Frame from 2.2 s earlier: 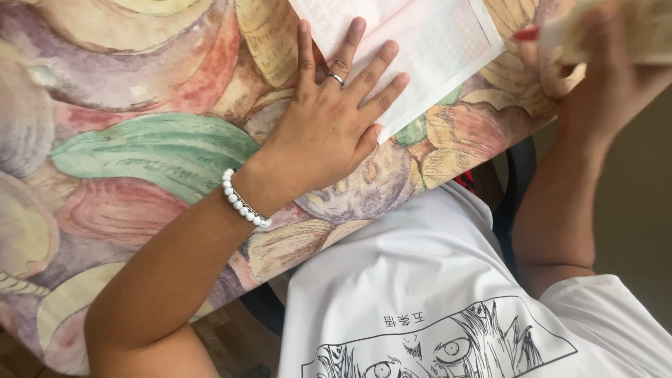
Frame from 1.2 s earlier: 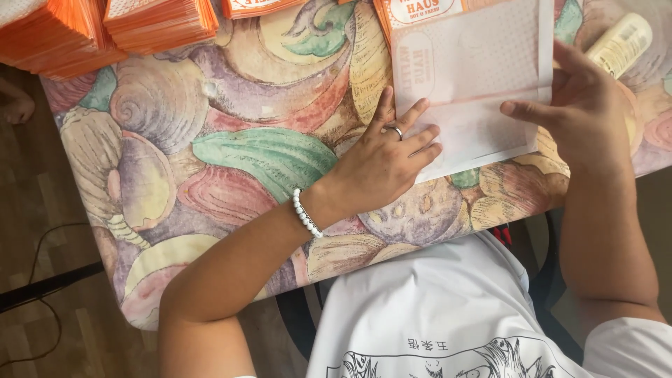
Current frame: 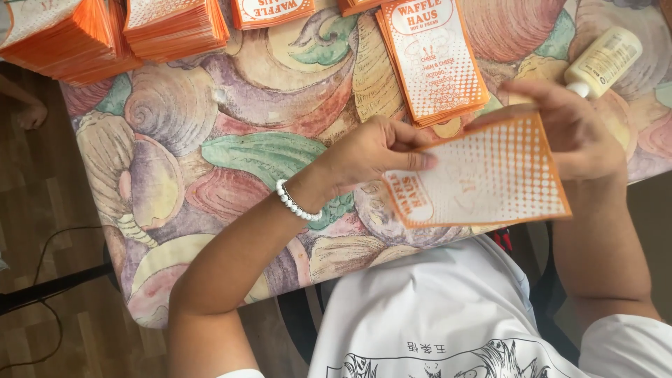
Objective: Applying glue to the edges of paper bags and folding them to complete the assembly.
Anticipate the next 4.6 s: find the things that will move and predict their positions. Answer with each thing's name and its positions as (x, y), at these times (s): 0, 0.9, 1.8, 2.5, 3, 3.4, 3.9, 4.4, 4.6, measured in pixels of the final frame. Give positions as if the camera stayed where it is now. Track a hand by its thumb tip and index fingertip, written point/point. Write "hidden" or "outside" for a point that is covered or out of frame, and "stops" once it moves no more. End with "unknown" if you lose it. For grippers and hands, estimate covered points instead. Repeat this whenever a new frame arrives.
orange and white Waffle Haus paper bag: (478, 171) (463, 131) (468, 128) (475, 116) (468, 122) (469, 122) (472, 130) (470, 162) (473, 158)
left hand: (432, 167)/(445, 152) (439, 112)/(445, 99) (414, 112)/(409, 105) (407, 100)/(407, 101) (406, 99)/(404, 94) (405, 99)/(403, 94) (408, 102)/(407, 104) (429, 209)/(431, 156) (430, 211)/(429, 160)
right hand: (543, 170)/(506, 88) (492, 117)/(530, 73) (512, 144)/(537, 59) (521, 117)/(571, 49) (530, 100)/(581, 47) (543, 92)/(597, 49) (549, 85)/(589, 58) (491, 115)/(499, 105) (442, 161)/(426, 151)

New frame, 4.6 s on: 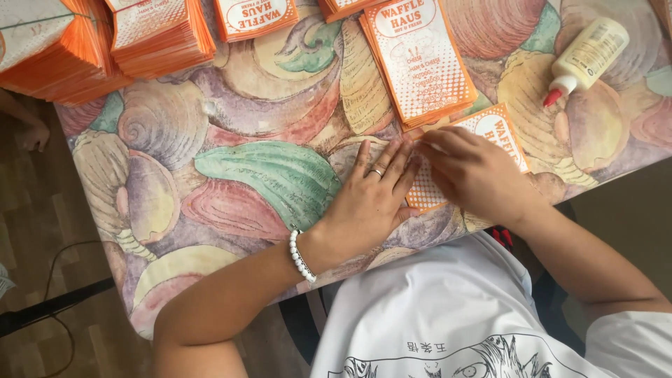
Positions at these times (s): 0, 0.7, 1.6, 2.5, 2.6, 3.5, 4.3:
orange and white Waffle Haus paper bag: (462, 155) (465, 165) (542, 165) outside stops
orange and white Waffle Haus paper bag: hidden hidden hidden hidden hidden (407, 89) (455, 88)
orange and white Waffle Haus paper bag: (420, 57) (420, 57) (420, 57) (420, 57) (421, 53) (466, 44) hidden
left hand: (423, 211)/(419, 159) (412, 206)/(416, 168) (454, 282)/(473, 241) (414, 132)/(402, 99) (413, 130)/(401, 101) (408, 115)/(413, 110) (398, 122)/(412, 119)
right hand: (433, 160)/(416, 151) (429, 157)/(422, 153) (520, 209)/(559, 166) (451, 92)/(480, 39) (455, 87)/(469, 34) (427, 148)/(425, 126) (542, 99)/(567, 79)

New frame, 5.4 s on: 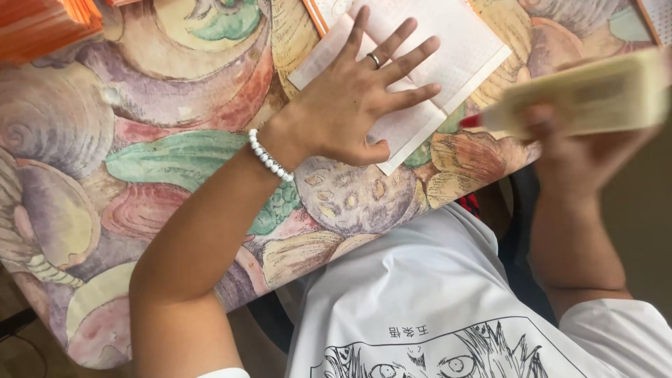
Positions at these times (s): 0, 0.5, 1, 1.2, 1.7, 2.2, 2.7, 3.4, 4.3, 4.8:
glue bottle with red nozzle: (578, 100) (457, 155) (481, 141) (472, 147) (485, 138) (512, 117) (530, 103) (570, 79) (591, 107) (484, 133)
left hand: (390, 150)/(443, 95) (390, 165)/(429, 110) (386, 163)/(430, 106) (388, 162)/(429, 105) (386, 163)/(428, 105) (385, 162)/(430, 104) (386, 162)/(431, 104) (422, 161)/(443, 95) (411, 138)/(435, 112) (400, 147)/(427, 113)
right hand: (548, 99)/(594, 67) (424, 164)/(447, 137) (452, 141)/(475, 118) (444, 147)/(470, 122) (453, 135)/(476, 118) (482, 110)/(503, 96) (497, 97)/(517, 100) (577, 62)/(563, 67) (573, 96)/(607, 81) (448, 129)/(474, 113)

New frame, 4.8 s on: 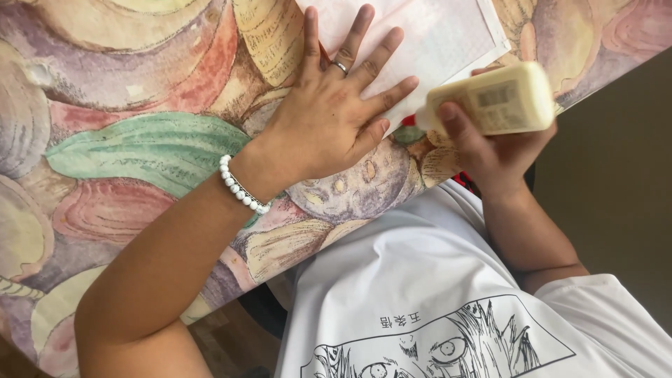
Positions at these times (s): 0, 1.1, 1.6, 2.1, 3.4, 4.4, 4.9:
glue bottle with red nozzle: (487, 103) (562, 60) (579, 46) (573, 51) hidden outside outside
orange and white Waffle Haus paper bag: (410, 37) (410, 48) (411, 48) (410, 48) (397, 36) (418, 39) (441, 110)
left hand: (393, 123)/(423, 82) (388, 121)/(420, 81) (387, 121)/(420, 81) (385, 122)/(418, 81) (380, 135)/(400, 106) (363, 121)/(383, 128) outside/(324, 8)
right hand: (446, 100)/(476, 80) (536, 44)/(584, 34) (558, 32)/(597, 38) (560, 33)/(616, 29) unknown

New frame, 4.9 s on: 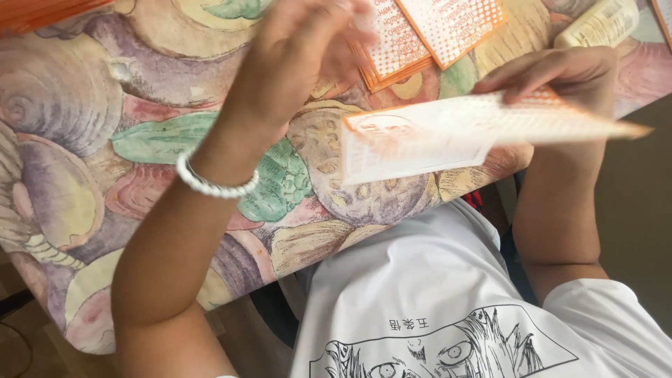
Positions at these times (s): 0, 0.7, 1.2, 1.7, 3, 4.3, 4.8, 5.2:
orange and white Waffle Haus paper bag: (462, 131) (490, 63) (476, 100) (461, 131) (452, 99) (459, 111) (455, 121) (448, 126)
left hand: (347, 11)/(374, 38) (406, 88)/(423, 79) (430, 90)/(433, 64) (437, 102)/(444, 88) (390, 60)/(395, 56) (389, 89)/(390, 61) (397, 179)/(406, 127) (377, 183)/(395, 142)
right hand: (515, 112)/(505, 95) (524, 60)/outside (506, 75)/outside (488, 102)/(551, 29) (491, 89)/(562, 8) (486, 65)/(517, 18) (417, 112)/(407, 101) (496, 71)/(478, 70)

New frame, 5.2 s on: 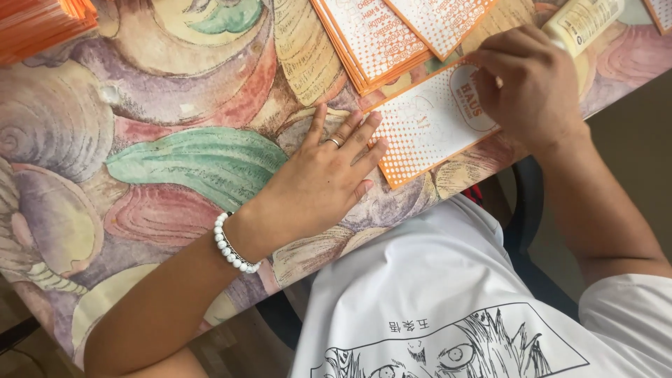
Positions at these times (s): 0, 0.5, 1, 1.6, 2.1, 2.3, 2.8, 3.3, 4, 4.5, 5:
glue bottle with red nozzle: (584, 21) (584, 21) (584, 21) (584, 21) (584, 21) (584, 21) (584, 21) (584, 21) (636, 30) (645, 85) (631, 122)
orange and white Waffle Haus paper bag: (436, 124) (435, 119) (474, 156) outside (661, 0) (661, 0) (661, 0) (661, 0) hidden hidden hidden
orange and white Waffle Haus paper bag: (441, 13) (441, 13) (441, 13) (441, 13) outside outside (421, 12) (444, 43) (461, 54) (457, 44) (443, 49)
left hand: (370, 185)/(385, 143) (359, 175)/(364, 167) (415, 242)/(444, 210) (392, 180)/(409, 156) (385, 111)/(393, 74) (385, 113)/(395, 72) (395, 65)/(403, 45) (402, 148)/(381, 105) (411, 125)/(428, 72) (410, 122)/(461, 67) (401, 130)/(449, 81)
right hand: (480, 65)/(462, 65) (404, 200)/(393, 190) (478, 188)/(521, 134) outside (464, 23)/outside (484, 14)/(495, 11) (430, 81)/(443, 86) (534, 22)/(523, 12) (652, 5)/(619, 10) (671, 82)/outside (620, 120)/(627, 131)

